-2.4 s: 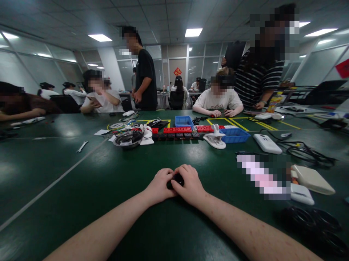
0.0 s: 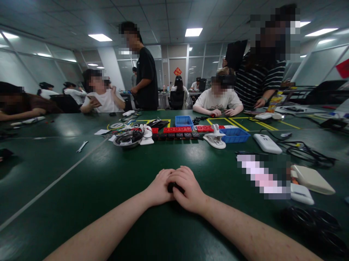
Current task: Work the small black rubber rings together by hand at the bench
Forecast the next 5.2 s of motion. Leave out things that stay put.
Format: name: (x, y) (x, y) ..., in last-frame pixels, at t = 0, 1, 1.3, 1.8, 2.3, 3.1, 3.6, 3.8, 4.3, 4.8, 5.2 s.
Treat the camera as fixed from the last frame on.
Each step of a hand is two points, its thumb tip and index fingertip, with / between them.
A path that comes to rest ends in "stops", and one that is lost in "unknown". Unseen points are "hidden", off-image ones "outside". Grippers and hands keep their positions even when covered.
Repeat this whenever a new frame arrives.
right hand: (176, 189)/(167, 186) (171, 181)/(175, 177) (177, 185)/(171, 185) (175, 189)/(168, 183) (171, 181)/(175, 173) (178, 189)/(173, 195) (172, 181)/(173, 173) (172, 181)/(175, 173) (171, 181)/(175, 178) (177, 190)/(171, 196) (172, 184)/(172, 174)

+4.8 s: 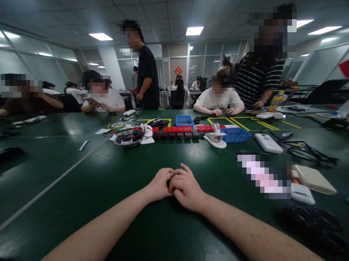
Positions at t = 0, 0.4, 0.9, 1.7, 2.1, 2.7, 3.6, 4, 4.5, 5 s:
bunch of small black rubber rings: (171, 185) (176, 181) (176, 179) (173, 188) (177, 182) (176, 182) (176, 181) (176, 180) (176, 181) (173, 188)
left hand: (176, 191)/(180, 179) (180, 194)/(179, 172) (178, 189)/(178, 177) (178, 196)/(183, 180) (183, 199)/(180, 174) (178, 192)/(179, 180) (179, 193)/(179, 172) (180, 193)/(179, 178) (178, 193)/(179, 179) (176, 193)/(179, 179)
right hand: (178, 189)/(172, 195) (173, 183)/(172, 173) (174, 177)/(176, 171) (173, 190)/(173, 194) (170, 184)/(173, 175) (172, 181)/(174, 177) (174, 183)/(172, 174) (170, 183)/(176, 177) (171, 183)/(173, 177) (177, 189)/(170, 194)

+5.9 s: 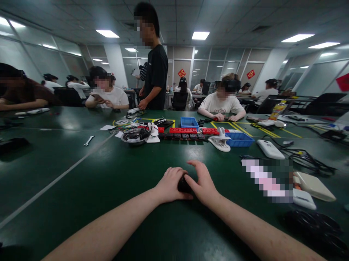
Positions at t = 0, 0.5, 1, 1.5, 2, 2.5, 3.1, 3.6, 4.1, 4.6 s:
left hand: (192, 199)/(188, 176) (190, 194)/(184, 181) (189, 194)/(189, 180) (190, 196)/(190, 177) (193, 200)/(188, 177) (192, 195)/(187, 182) (188, 197)/(189, 189) (194, 201)/(190, 175) (192, 198)/(190, 182) (189, 197)/(190, 184)
right hand: (187, 176)/(187, 165) (183, 183)/(186, 176) (192, 184)/(181, 178) (187, 189)/(183, 180) (187, 182)/(187, 170) (185, 182)/(189, 179) (194, 189)/(187, 190) (186, 184)/(187, 174) (185, 183)/(189, 180) (189, 186)/(183, 182)

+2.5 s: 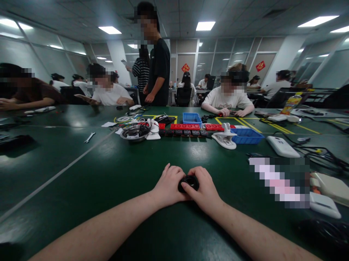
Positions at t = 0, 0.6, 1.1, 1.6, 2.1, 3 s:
left hand: (192, 197)/(187, 182) (188, 199)/(189, 189) (194, 204)/(191, 174) (192, 199)/(190, 182) (189, 198)/(190, 184) (194, 198)/(190, 181)
right hand: (184, 182)/(189, 179) (194, 191)/(186, 191) (185, 185)/(187, 174) (184, 184)/(189, 180) (189, 187)/(182, 182) (185, 181)/(190, 176)

